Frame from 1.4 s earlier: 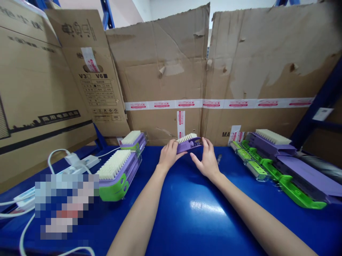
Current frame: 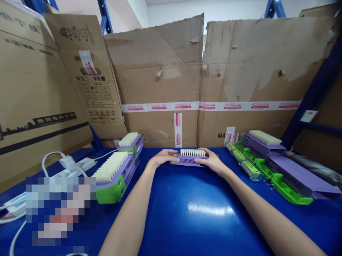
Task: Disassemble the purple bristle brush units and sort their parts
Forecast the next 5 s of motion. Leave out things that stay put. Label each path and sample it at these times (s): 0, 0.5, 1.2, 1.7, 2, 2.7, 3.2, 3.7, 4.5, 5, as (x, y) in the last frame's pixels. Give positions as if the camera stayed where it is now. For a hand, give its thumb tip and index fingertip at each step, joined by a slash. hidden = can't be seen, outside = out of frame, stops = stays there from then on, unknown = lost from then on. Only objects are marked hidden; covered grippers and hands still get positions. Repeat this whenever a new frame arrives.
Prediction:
purple brush with white bristles: (192, 157) (196, 151) (190, 156) (190, 156) (190, 156) (185, 152) (182, 150) (182, 151) (184, 153) (180, 146)
small green plastic plate: hidden hidden hidden hidden hidden hidden (201, 147) (180, 143) (185, 148) (187, 148)
metal coil spring: hidden hidden hidden hidden hidden (201, 156) (197, 153) (191, 148) (197, 150) (192, 155)
white soap bar: hidden (178, 150) (175, 155) hidden hidden hidden hidden (183, 163) stops
left hand: (180, 162)/(181, 152) (169, 146)/(171, 143) (172, 148)/(167, 141) (190, 163)/(184, 146) (188, 162)/(182, 147) (184, 157)/(175, 144) (182, 155)/(176, 143) (181, 151)/(178, 141) (184, 154)/(186, 143) (183, 153)/(191, 144)
right hand: (195, 160)/(197, 150) (202, 150)/(198, 148) (194, 162)/(199, 147) (199, 162)/(198, 147) (203, 161)/(197, 149) (209, 160)/(204, 151) (207, 151)/(206, 148) (199, 156)/(193, 145) (207, 153)/(202, 147) (201, 154)/(194, 156)

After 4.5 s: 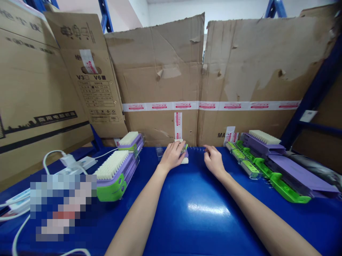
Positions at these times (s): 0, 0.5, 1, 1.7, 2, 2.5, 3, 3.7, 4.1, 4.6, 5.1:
purple brush with white bristles: (184, 151) (180, 144) stops
small green plastic plate: (185, 147) (187, 147) (188, 146) (188, 151) (188, 146) (191, 145) (187, 146) (174, 146) (184, 152) (187, 152) (203, 154)
metal coil spring: (197, 149) (192, 154) (194, 152) (196, 154) (198, 153) (197, 156) (192, 153) (195, 165) stops
left hand: (184, 153)/(186, 142) (183, 151)/(191, 143) (186, 152)/(193, 146) (192, 155)/(190, 148) (195, 149)/(191, 147) (194, 146)/(194, 144) (190, 146)/(191, 146) (174, 144)/(176, 141) (186, 153)/(183, 152) (180, 141)/(176, 145) (165, 150)/(166, 146)
right hand: (207, 152)/(201, 146) (200, 153)/(194, 155) (195, 151)/(191, 153) (199, 151)/(193, 154) (199, 153)/(192, 154) (198, 154)/(190, 157) (193, 151)/(188, 157) (197, 157)/(200, 148) (195, 156)/(192, 143) (192, 157)/(186, 152) (205, 157)/(203, 156)

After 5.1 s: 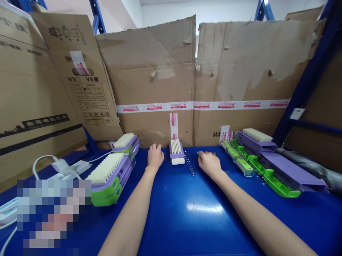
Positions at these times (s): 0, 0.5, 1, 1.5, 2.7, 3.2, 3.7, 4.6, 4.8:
small screwdriver: (212, 156) (210, 154) (209, 152) (197, 151) (195, 153) (185, 156) (187, 152) (189, 144) (188, 145)
left hand: (161, 151)/(162, 147) (162, 148)/(164, 146) (184, 163)/(181, 146) (184, 163)/(183, 153) (182, 162)/(182, 155) (183, 162)/(183, 154) (184, 162)/(186, 154) stops
right hand: (200, 156)/(200, 156) (214, 155)/(217, 155) (208, 147)/(209, 141) (203, 148)/(204, 147) (194, 153)/(193, 153) (186, 157)/(183, 160) (189, 152)/(187, 154) (189, 145)/(189, 145) (188, 148)/(187, 148)

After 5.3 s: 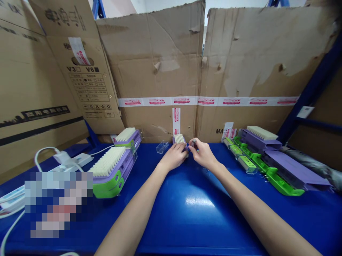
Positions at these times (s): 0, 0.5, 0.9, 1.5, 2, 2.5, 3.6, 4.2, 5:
white soap bar: hidden hidden hidden hidden hidden (187, 155) (172, 141) (161, 144) (163, 145)
small screwdriver: (192, 143) (189, 140) (187, 141) (186, 136) (190, 139) (193, 147) (205, 142) (213, 142) (213, 142)
left hand: (185, 157)/(188, 151) (188, 156)/(185, 148) (186, 156)/(178, 149) (187, 157)/(181, 149) (189, 157)/(182, 150) (190, 157)/(182, 150) (177, 140)/(171, 143) (164, 142)/(157, 144) (164, 145)/(161, 144)
right hand: (190, 146)/(190, 147) (186, 145)/(188, 146) (186, 145)/(189, 147) (186, 139)/(185, 138) (189, 143)/(187, 140) (192, 149)/(191, 149) (202, 144)/(203, 145) (211, 143)/(212, 142) (211, 144)/(212, 142)

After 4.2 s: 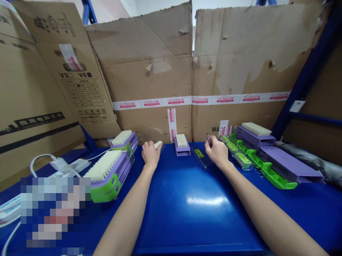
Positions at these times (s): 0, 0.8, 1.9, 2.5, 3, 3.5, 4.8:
small green plastic plate: (199, 153) (199, 153) (199, 153) (199, 153) (199, 153) (200, 152) (205, 143)
white soap bar: (158, 145) (160, 146) (163, 149) (166, 149) (170, 152) (170, 152) hidden
small screwdriver: (209, 140) (209, 141) (209, 150) (208, 150) (208, 150) hidden hidden
left hand: (160, 143)/(154, 145) (161, 146)/(158, 145) (165, 148)/(162, 145) (170, 151)/(163, 148) (171, 149)/(167, 152) (170, 154)/(172, 150) (181, 154)/(178, 152)
right hand: (207, 142)/(208, 140) (207, 142)/(208, 141) (207, 149)/(208, 148) (206, 150)/(208, 150) (206, 149)/(208, 148) (206, 154)/(200, 150) (205, 145)/(206, 142)

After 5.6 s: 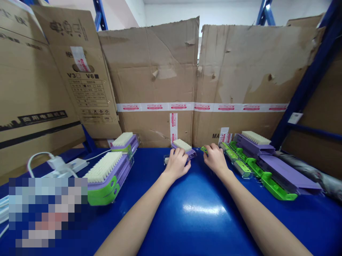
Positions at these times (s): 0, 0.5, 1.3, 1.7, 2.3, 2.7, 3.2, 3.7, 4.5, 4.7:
small green plastic plate: (204, 149) (193, 148) (182, 155) (171, 157) (182, 158) (202, 167) (252, 188) (254, 180) (257, 183) (257, 183)
clear plastic case: (167, 161) (172, 160) (181, 158) (171, 160) (182, 160) (202, 171) (252, 192) (254, 184) (257, 186) (257, 186)
metal coil spring: (202, 168) (202, 168) (202, 168) (202, 168) (202, 168) (202, 168) (202, 168) (197, 172) (200, 187) (201, 190)
left hand: (189, 161)/(188, 159) (191, 161)/(187, 155) (183, 158)/(181, 155) (174, 162)/(171, 158) (185, 165)/(181, 153) (179, 149)/(177, 156) (180, 156)/(174, 162) (184, 169)/(178, 167) (187, 183)/(188, 179) (193, 186)/(194, 181)
right hand: (206, 152)/(204, 148) (197, 152)/(194, 148) (187, 159)/(184, 157) (190, 159)/(186, 156) (183, 164)/(178, 154) (205, 177)/(200, 170) (254, 201)/(253, 192) (253, 191)/(256, 184) (216, 201)/(214, 185) (212, 196)/(205, 188)

